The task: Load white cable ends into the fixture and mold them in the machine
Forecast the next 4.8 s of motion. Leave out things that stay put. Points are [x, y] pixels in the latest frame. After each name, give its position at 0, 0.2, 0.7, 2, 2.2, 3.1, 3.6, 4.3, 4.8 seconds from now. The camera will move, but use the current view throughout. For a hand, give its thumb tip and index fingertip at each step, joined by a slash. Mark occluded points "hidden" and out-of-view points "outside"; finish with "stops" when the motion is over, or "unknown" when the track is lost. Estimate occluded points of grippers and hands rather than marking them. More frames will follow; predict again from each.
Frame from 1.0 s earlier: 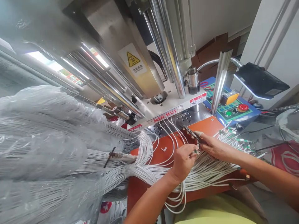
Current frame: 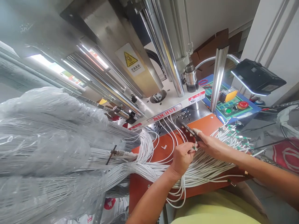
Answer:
bunch of four white cables: [183, 182] [183, 179] [184, 176] [185, 171] [186, 170] [186, 167] stops
left hand: [193, 150]/[199, 146] [193, 147]/[198, 144] [187, 139]/[190, 136] [189, 141]/[193, 142] [189, 141]/[193, 141] [181, 131]/[186, 136] [186, 134]/[185, 138] [189, 134]/[185, 137] [188, 131]/[185, 134]

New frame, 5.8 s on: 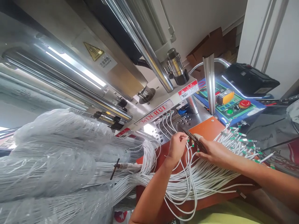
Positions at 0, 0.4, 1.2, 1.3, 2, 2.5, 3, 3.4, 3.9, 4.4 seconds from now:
left hand: [187, 138]/[187, 137] [172, 136]/[170, 136] [173, 141]/[172, 140] [175, 139]/[174, 137] [183, 139]/[186, 139] [184, 139]/[183, 137] [184, 138]/[183, 138] [184, 138]/[185, 138] stops

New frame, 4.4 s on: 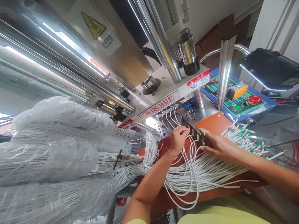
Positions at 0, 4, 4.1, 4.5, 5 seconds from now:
metal fixture bar: [199, 133] [209, 158] [209, 158] [219, 158] [219, 155]
metal fixture bar: hidden hidden hidden [202, 118] [187, 123]
bunch of four white cables: [192, 167] [192, 164] [192, 164] [195, 173] [195, 171]
bunch of four white cables: [169, 120] [138, 142] [139, 144] hidden hidden
left hand: [189, 131]/[191, 132] [114, 135]/[111, 141] [120, 135]/[118, 140] [201, 145]/[205, 134] [195, 145]/[199, 137]

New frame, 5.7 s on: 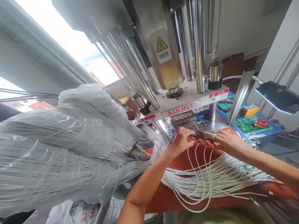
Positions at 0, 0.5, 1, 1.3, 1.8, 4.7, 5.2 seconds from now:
bunch of four white cables: [202, 169] [187, 144] stops
left hand: [194, 141]/[196, 134] [176, 119]/[174, 115] [176, 119]/[175, 115] [173, 119]/[174, 117] [174, 121]/[178, 114] unknown
right hand: [214, 145]/[210, 141] [187, 114]/[183, 111] [189, 113]/[186, 112] [188, 115]/[186, 112] [198, 116]/[190, 114] [259, 205]/[250, 188] [249, 195]/[238, 176]

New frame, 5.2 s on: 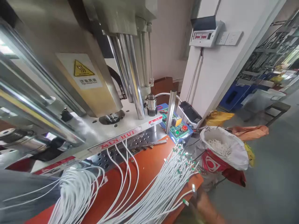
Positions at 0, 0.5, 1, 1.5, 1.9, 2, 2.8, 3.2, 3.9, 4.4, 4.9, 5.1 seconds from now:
metal fixture bar: [156, 146] [156, 146] [156, 146] [156, 146] [156, 146] [156, 146] [156, 146] [156, 146] [155, 151] [152, 156] stops
bunch of four white cables: hidden hidden [148, 197] [144, 200] [149, 209] [153, 206] outside outside [153, 216] [155, 218] [154, 216] [154, 216]
right hand: [187, 198]/[179, 184] [179, 181]/[167, 174] [160, 182]/[159, 188] [154, 193]/[157, 190] [169, 173]/[176, 175] [172, 173]/[180, 174] [164, 178]/[150, 165] [172, 160]/[170, 162] [163, 157]/[161, 157] [162, 164]/[158, 162] [159, 171]/[158, 162] [158, 169]/[156, 159]

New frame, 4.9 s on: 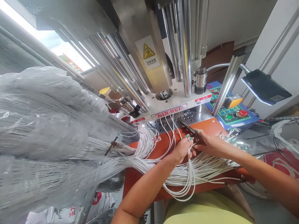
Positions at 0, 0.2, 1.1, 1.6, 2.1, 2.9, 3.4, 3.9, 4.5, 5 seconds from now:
bunch of four white cables: [191, 172] [191, 172] [189, 171] [189, 170] [189, 168] [189, 167] [189, 165] [191, 163] [187, 164] [187, 164]
left hand: [197, 139]/[197, 142] [192, 137]/[194, 138] [190, 139]/[193, 139] [192, 138]/[194, 136] [185, 133]/[188, 131] [187, 134]/[190, 133] [183, 131]/[182, 128] [176, 128]/[179, 127] [185, 131]/[187, 131] [184, 130]/[187, 130]

